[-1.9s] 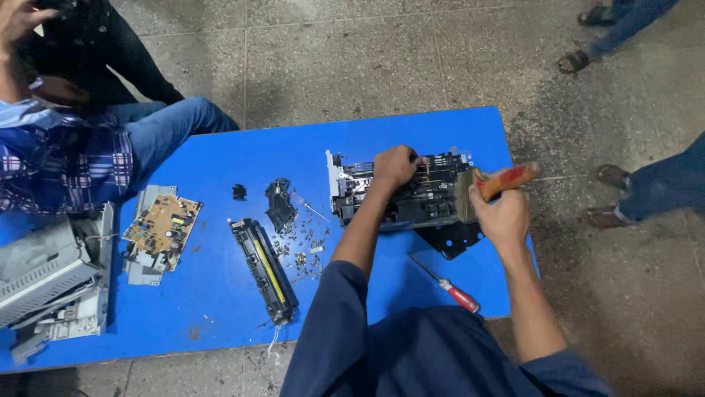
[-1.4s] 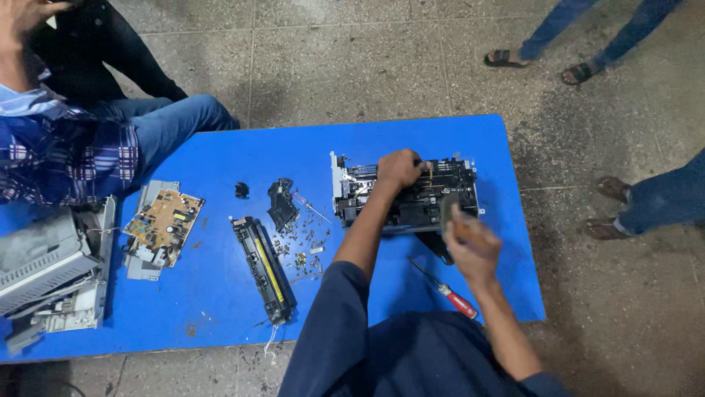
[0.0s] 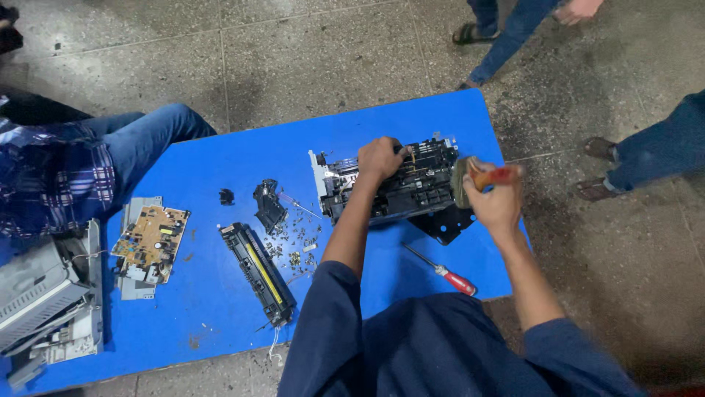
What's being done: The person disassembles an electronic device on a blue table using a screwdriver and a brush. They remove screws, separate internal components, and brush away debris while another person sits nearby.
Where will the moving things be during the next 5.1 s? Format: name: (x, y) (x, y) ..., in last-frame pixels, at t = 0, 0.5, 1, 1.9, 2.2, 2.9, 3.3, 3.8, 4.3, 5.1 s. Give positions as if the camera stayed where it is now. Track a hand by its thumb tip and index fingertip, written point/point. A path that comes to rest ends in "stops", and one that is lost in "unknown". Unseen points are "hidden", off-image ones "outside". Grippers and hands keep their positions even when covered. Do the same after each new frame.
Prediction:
paintbrush with red-orange handle: (483, 179) (495, 165) (483, 257) (488, 237) stops
printer chassis: (391, 183) (391, 185) (394, 188) (391, 236) stops
left hand: (411, 150)/(399, 150) (414, 149)/(401, 146) (397, 197)/(382, 163) (399, 283)/(384, 264) (401, 279)/(389, 265) (424, 196)/(414, 179) (424, 199)/(414, 170) (425, 216)/(424, 179) (436, 206)/(439, 168) (432, 198)/(429, 186)
right hand: (462, 174)/(472, 159) (486, 163)/(481, 152) (482, 254)/(494, 240) (475, 227)/(447, 236) (476, 221)/(462, 213) (464, 221)/(457, 211) (464, 222)/(458, 212) (464, 222)/(457, 213) (463, 224)/(453, 214) (460, 221)/(451, 213)

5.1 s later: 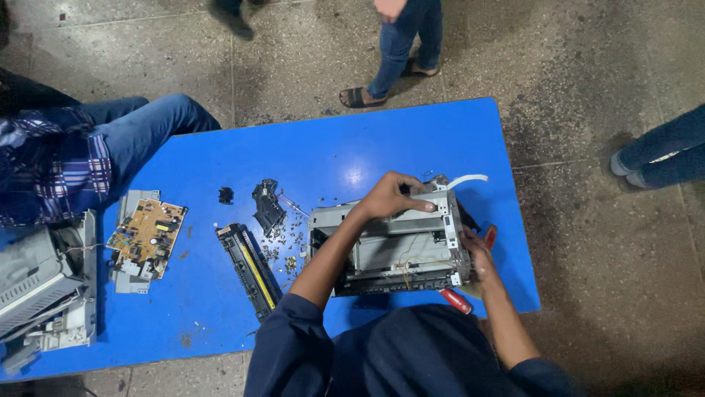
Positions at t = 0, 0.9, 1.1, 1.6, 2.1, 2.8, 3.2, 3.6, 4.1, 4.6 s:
long grey metal cover plate: (386, 213) (386, 219) (391, 219) (376, 223) (378, 217) (379, 213) (382, 215) (369, 225) (382, 220) (374, 226)
left hand: (430, 211)/(428, 196) (442, 190)/(437, 190) (443, 189)/(437, 196) (439, 201)/(421, 209) (432, 183)/(416, 191) (426, 179)/(418, 174) (405, 225)/(407, 194) (341, 251)/(308, 224) (327, 259)/(315, 247) (325, 259)/(313, 248)
right hand: (459, 232)/(450, 222) (454, 237)/(447, 226) (453, 234)/(445, 221) (469, 225)/(463, 216) (439, 206)/(441, 200) (438, 206)/(439, 191) (441, 215)/(444, 198) (396, 236)/(397, 197) (351, 244)/(330, 211) (345, 255)/(326, 223)

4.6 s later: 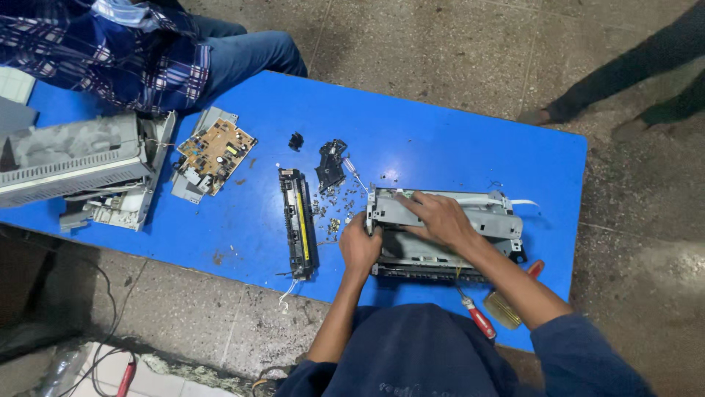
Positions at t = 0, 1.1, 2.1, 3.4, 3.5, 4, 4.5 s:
left hand: (379, 229)/(370, 215) (377, 225)/(366, 208) (407, 239)/(405, 193) (434, 230)/(467, 205) (436, 226)/(469, 205) (442, 213)/(470, 200) (441, 222)/(458, 203)
right hand: (403, 231)/(396, 195) (450, 234)/(440, 200) (450, 239)/(441, 201) (497, 244)/(507, 241) (497, 244)/(513, 240) (496, 243)/(505, 239) (497, 239)/(505, 236)

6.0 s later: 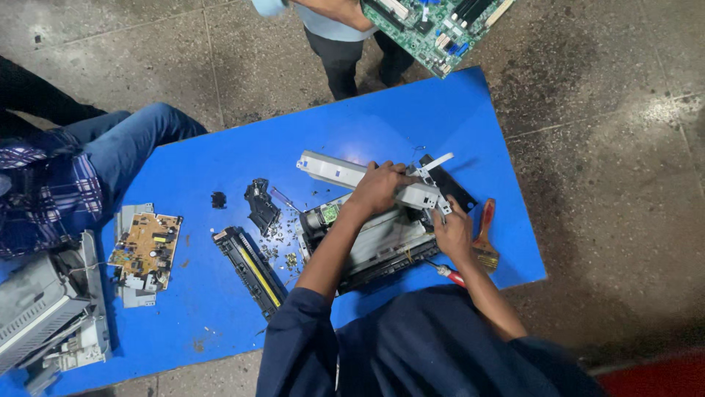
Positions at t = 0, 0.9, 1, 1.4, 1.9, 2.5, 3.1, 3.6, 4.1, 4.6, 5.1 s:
printer chassis: (372, 237) (365, 242) (366, 242) (368, 242) (374, 243) (374, 244) (395, 244) (392, 230) (385, 230) (380, 233) (386, 219)
long grey metal cover plate: (369, 181) (377, 192) (377, 193) (380, 188) (378, 176) (378, 175) (375, 199) (372, 206) (375, 185) (351, 179) (312, 148)
left hand: (399, 198)/(419, 180) (388, 211)/(410, 183) (396, 216)/(411, 186) (401, 222)/(415, 209) (407, 224)/(421, 210) (408, 221)/(424, 203) (413, 225)/(430, 211) (412, 223)/(430, 211) (411, 210)/(429, 200) (387, 207)/(408, 192) (341, 137)/(342, 102)
right hand: (434, 211)/(436, 200) (428, 216)/(434, 205) (428, 216)/(432, 204) (435, 220)/(436, 208) (435, 212)/(438, 204) (440, 221)/(439, 201) (445, 229)/(450, 230) (445, 215)/(445, 211) (441, 217)/(457, 185) (439, 203)/(430, 172) (467, 214)/(473, 188)

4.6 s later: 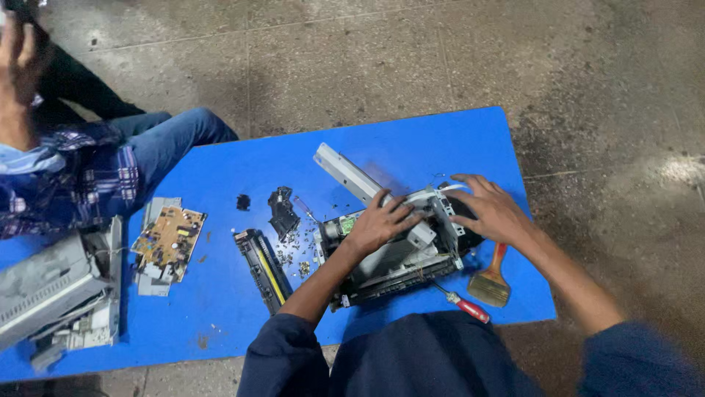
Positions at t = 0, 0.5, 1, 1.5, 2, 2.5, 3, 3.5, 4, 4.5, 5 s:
printer chassis: (391, 248) (397, 235) (397, 235) (395, 220) (401, 230) (403, 224) (396, 238) stops
long grey metal cover plate: (372, 193) (333, 161) (345, 164) (331, 171) stops
black fuser unit with yellow label: (263, 273) (263, 273) (263, 273) (263, 273) (263, 273) (263, 273) (263, 273) (263, 273) (263, 273) (260, 265) (221, 304)
left hand: (400, 223)/(422, 210) (359, 153)/(362, 121) (365, 175)/(362, 148) (362, 255)/(345, 229) (372, 264)/(336, 249) (358, 237)/(323, 213) (332, 281)/(307, 271) (319, 287)/(301, 276) (270, 272)/(224, 273) (279, 264)/(244, 261) (215, 317)/(223, 283)
right hand: (452, 223)/(445, 193) (477, 236)/(484, 212) (485, 250)/(495, 223) (458, 197)/(462, 191) (458, 203)/(466, 201) (465, 240)/(479, 226) (433, 252)/(439, 224) (464, 306)/(455, 297) (432, 359)/(413, 346) (427, 346)/(412, 327) (403, 352)/(384, 306)

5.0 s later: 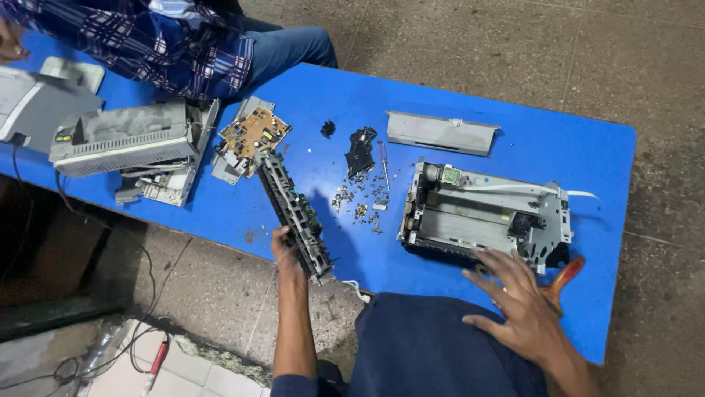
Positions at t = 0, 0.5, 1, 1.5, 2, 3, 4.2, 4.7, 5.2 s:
black fuser unit with yellow label: (294, 216) (366, 217) (468, 221) (491, 233) (506, 263) (536, 219) (528, 291) (524, 302) (523, 293)
left hand: (286, 225)/(299, 201) (339, 218)/(395, 189) (438, 229)/(430, 175) (477, 252)/(451, 193) (488, 244)/(486, 243) (517, 208)/(519, 188) (511, 314)/(542, 255) (501, 311)/(516, 266) (463, 274)/(454, 238)
right hand: (463, 321)/(463, 270) (442, 293)/(446, 230) (474, 328)/(496, 250) (536, 324)/(533, 252) (597, 269)/(560, 264) (514, 280)/(490, 265) (513, 312)/(528, 275) (519, 322)/(540, 262) (525, 310)/(531, 267)

